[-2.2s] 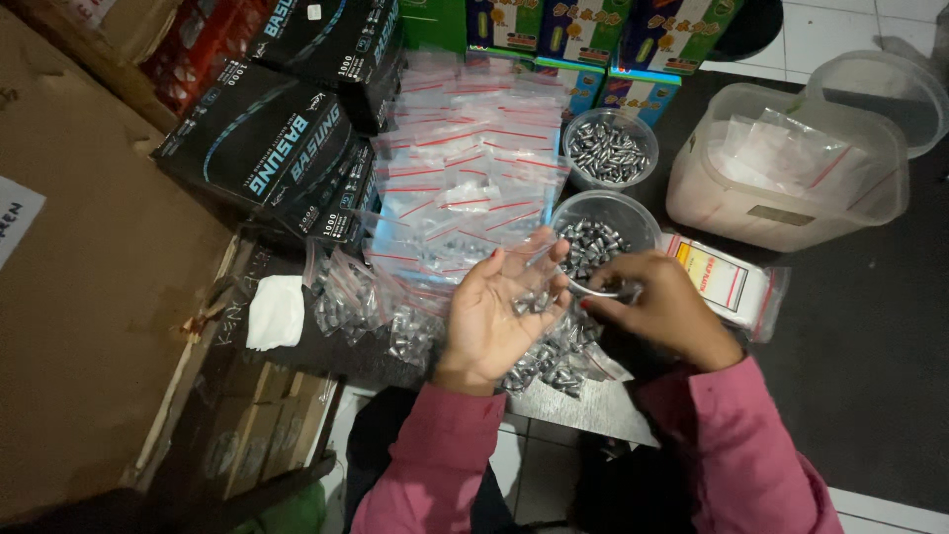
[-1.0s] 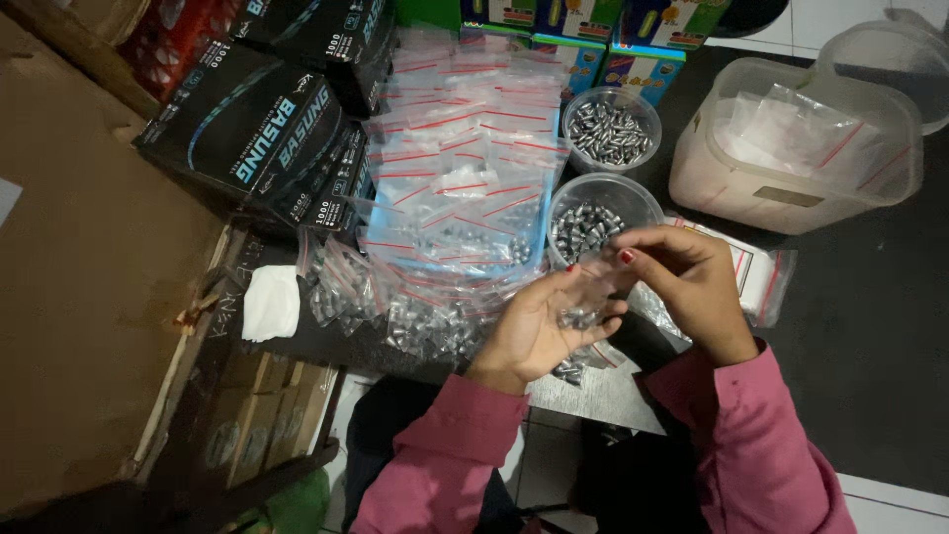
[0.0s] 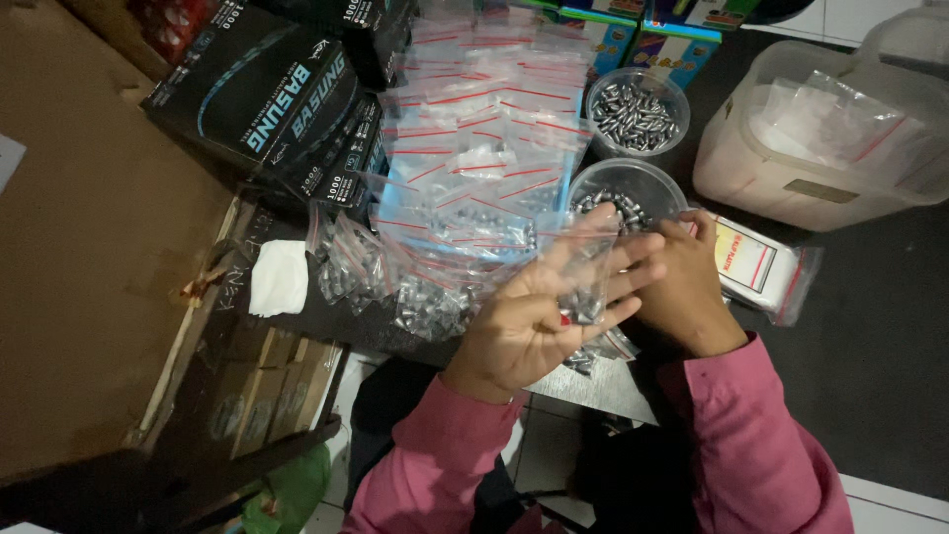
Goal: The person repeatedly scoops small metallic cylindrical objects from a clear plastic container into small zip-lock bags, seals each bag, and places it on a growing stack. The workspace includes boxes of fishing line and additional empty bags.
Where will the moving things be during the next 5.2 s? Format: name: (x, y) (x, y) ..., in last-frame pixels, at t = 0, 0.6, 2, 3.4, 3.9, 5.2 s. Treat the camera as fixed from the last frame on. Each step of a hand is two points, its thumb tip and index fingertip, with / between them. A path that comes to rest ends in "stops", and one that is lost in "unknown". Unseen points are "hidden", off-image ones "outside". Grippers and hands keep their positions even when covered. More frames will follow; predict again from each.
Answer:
small zip-lock bag with metal sinkers: (577, 273) (567, 267) (617, 294) (625, 312) (626, 314) (585, 300)
left hand: (568, 335)/(614, 214) (583, 308)/(604, 209) (600, 255)/(646, 266) (638, 292)/(636, 291) (637, 291)/(634, 292) (585, 300)/(574, 302)
right hand: (620, 270)/(620, 261) (622, 272)/(637, 281) (651, 257)/(646, 268) (640, 301)/(644, 298) (636, 306)/(642, 296) (695, 322)/(689, 319)

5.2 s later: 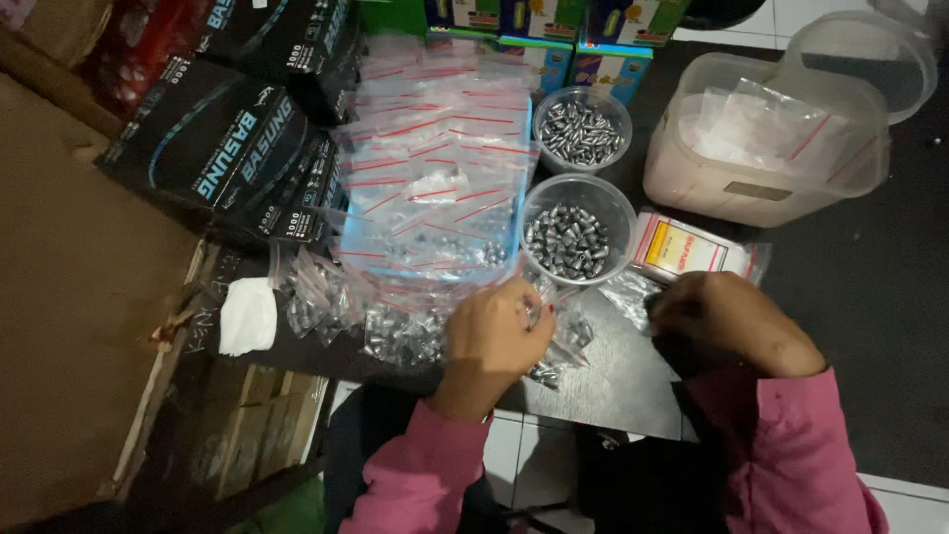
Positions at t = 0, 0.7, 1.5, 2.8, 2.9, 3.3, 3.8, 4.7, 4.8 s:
small clear zip-lock bag: (632, 298) (578, 320) (561, 308) (452, 270) (458, 269) (508, 287) (558, 296) stops
left hand: (546, 314)/(536, 316) (600, 340)/(590, 276) (579, 324)/(573, 275) (418, 241)/(488, 225) (420, 239)/(492, 225) (476, 248)/(543, 247) (539, 267)/(579, 266) (537, 263)/(580, 273) (535, 267)/(576, 275)
right hand: (656, 327)/(652, 325) (598, 317)/(601, 307) (590, 305)/(583, 293) (551, 278)/(563, 278) (565, 289)/(558, 282) (582, 255)/(571, 237) (580, 250)/(578, 228) (585, 271)/(568, 253) (590, 262)/(575, 251)

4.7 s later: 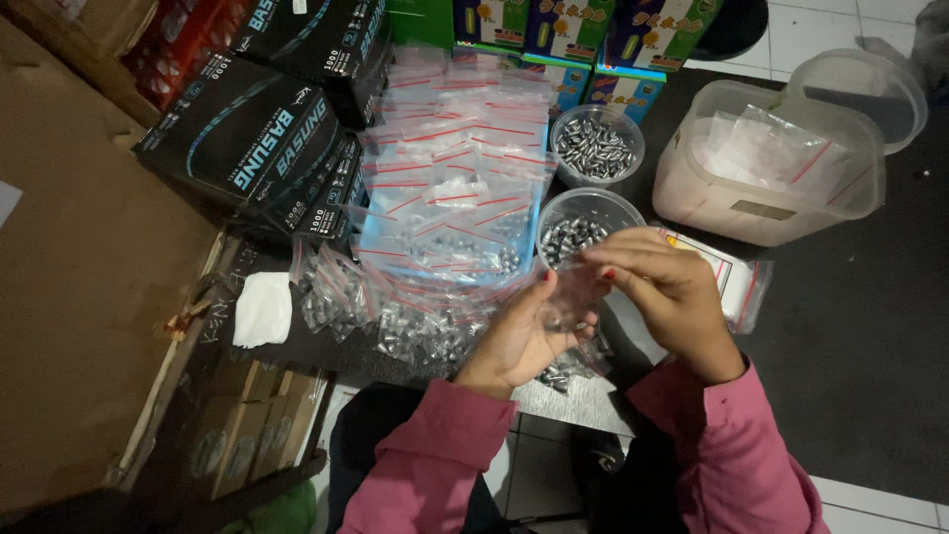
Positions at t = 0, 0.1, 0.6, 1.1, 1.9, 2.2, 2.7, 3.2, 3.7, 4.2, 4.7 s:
small clear zip-lock bag: (574, 297) (574, 297) (528, 285) (499, 274) (519, 273) (519, 274) (521, 276) (543, 289) (564, 296) (540, 272) (566, 301)
left hand: (553, 265)/(593, 277) (551, 268)/(590, 278) (499, 247)/(546, 242) (460, 236)/(509, 225) (487, 243)/(533, 234) (488, 243)/(532, 235) (490, 244)/(534, 235) (516, 254)/(562, 254) (536, 260)/(579, 269) (525, 254)/(563, 247) (545, 268)/(581, 268)
right hand: (603, 272)/(587, 255) (607, 264)/(593, 253) (576, 278)/(586, 255) (554, 280)/(569, 288) (562, 300)/(565, 278) (563, 295)/(568, 281) (564, 303)/(560, 284) (595, 249)/(594, 230) (581, 264)/(581, 264) (516, 329)/(514, 315) (580, 264)/(594, 252)

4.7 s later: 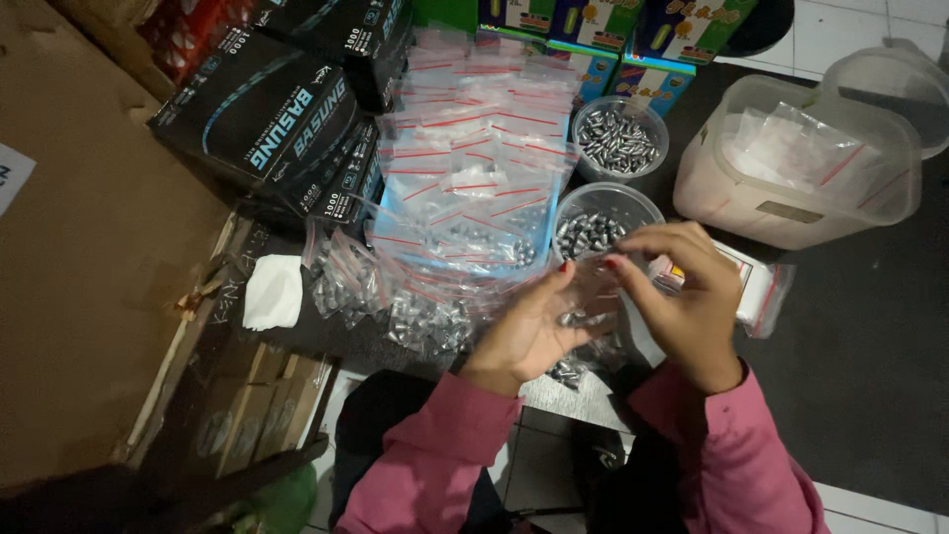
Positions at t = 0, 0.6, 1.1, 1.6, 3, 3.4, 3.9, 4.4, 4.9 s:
small clear zip-lock bag: (586, 297) (542, 273) (538, 271) (547, 273) (580, 289) (548, 274) (538, 269) (550, 274) (579, 297)
left hand: (565, 262)/(600, 263) (508, 233)/(565, 228) (502, 232)/(555, 225) (512, 235)/(564, 231) (565, 261)/(596, 265) (518, 235)/(569, 237) (503, 232)/(551, 229) (525, 240)/(570, 238) (566, 264)/(598, 274)
right hand: (604, 260)/(619, 248) (576, 277)/(591, 273) (589, 296)/(589, 274) (585, 294)/(587, 268) (603, 258)/(611, 242) (592, 260)/(601, 253) (582, 287)/(589, 282) (615, 250)/(607, 236) (594, 278)/(587, 266)

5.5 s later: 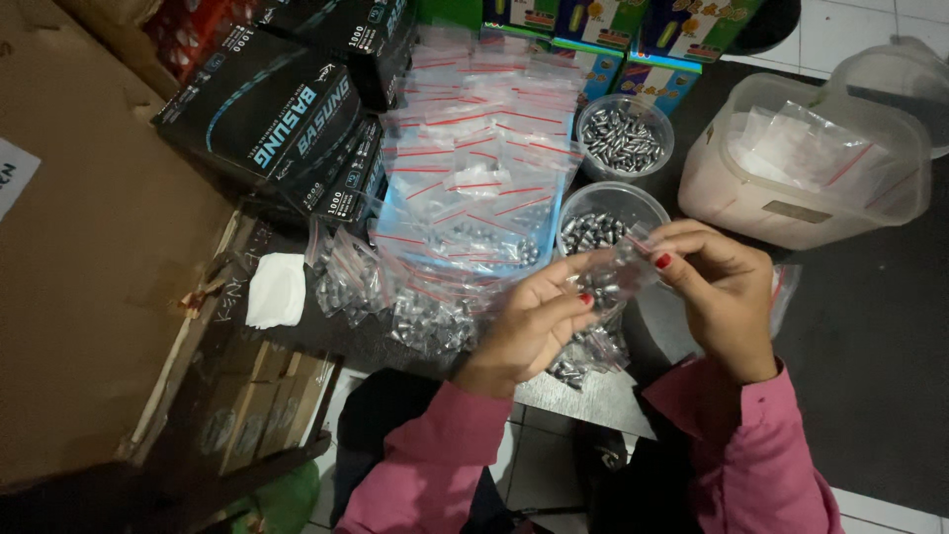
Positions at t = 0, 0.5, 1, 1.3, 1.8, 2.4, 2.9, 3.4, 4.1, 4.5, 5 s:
small clear zip-lock bag: (611, 276) (615, 272) (606, 283) (598, 307) (608, 326) (606, 331) (632, 334) (617, 335) (601, 328) stops
bunch of empty zip-lock bags: (810, 150) (810, 150) (810, 150) (810, 150) (810, 150) (810, 150) (810, 150) (810, 150) (781, 145) (779, 156) (813, 134)
left hand: (589, 298)/(607, 251) (607, 304)/(614, 257) (606, 310)/(611, 260) (613, 299)/(611, 281) (624, 313)/(626, 310) (621, 315)/(623, 316) (649, 331)/(646, 331) (625, 326)/(621, 333) (599, 320)/(593, 329) stops
right hand: (651, 253)/(648, 253) (655, 250)/(650, 253) (640, 273)/(641, 272) (620, 309)/(622, 303) (642, 330)/(642, 312) (646, 328)/(667, 305) (671, 333)/(688, 312) (734, 281)/(735, 269) (800, 180)/(754, 186) (760, 192)/(742, 161) (786, 156)/(777, 160)

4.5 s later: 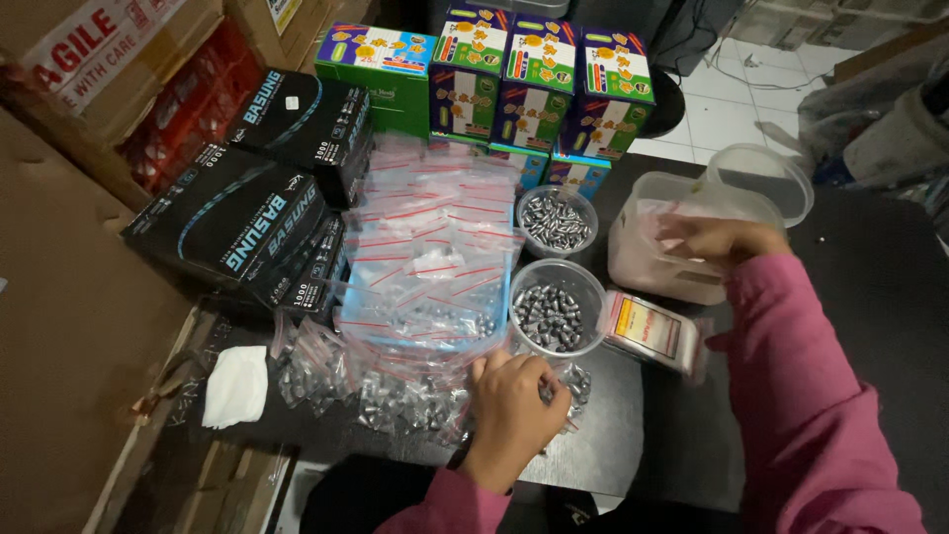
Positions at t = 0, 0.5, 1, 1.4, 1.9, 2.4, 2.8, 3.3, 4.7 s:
bunch of empty zip-lock bags: (679, 228) (700, 211) (731, 197) (773, 178) (684, 344) (669, 357) (652, 356) (640, 355) (659, 343)
empty red-striped zip-lock bag: hidden hidden hidden hidden hidden hidden (597, 346) (587, 327) (561, 326)
empty clear zip-lock bag: hidden hidden hidden hidden hidden hidden (644, 390) (609, 414) (609, 414)
left hand: (551, 382)/(546, 393) (551, 382)/(544, 391) (551, 384)/(544, 393) (549, 388)/(539, 389) (565, 390)/(555, 368) (620, 401)/(618, 371) (585, 370)/(586, 349) (571, 353)/(566, 325) (569, 358)/(580, 342)
right hand: (670, 258)/(653, 232) (684, 229)/(678, 231) (742, 213)/(747, 190) (795, 194)/(807, 174) (698, 341)/(694, 325) (674, 340)/(663, 335) (675, 354)/(676, 342) (635, 367)/(657, 345) (667, 345)/(676, 346)

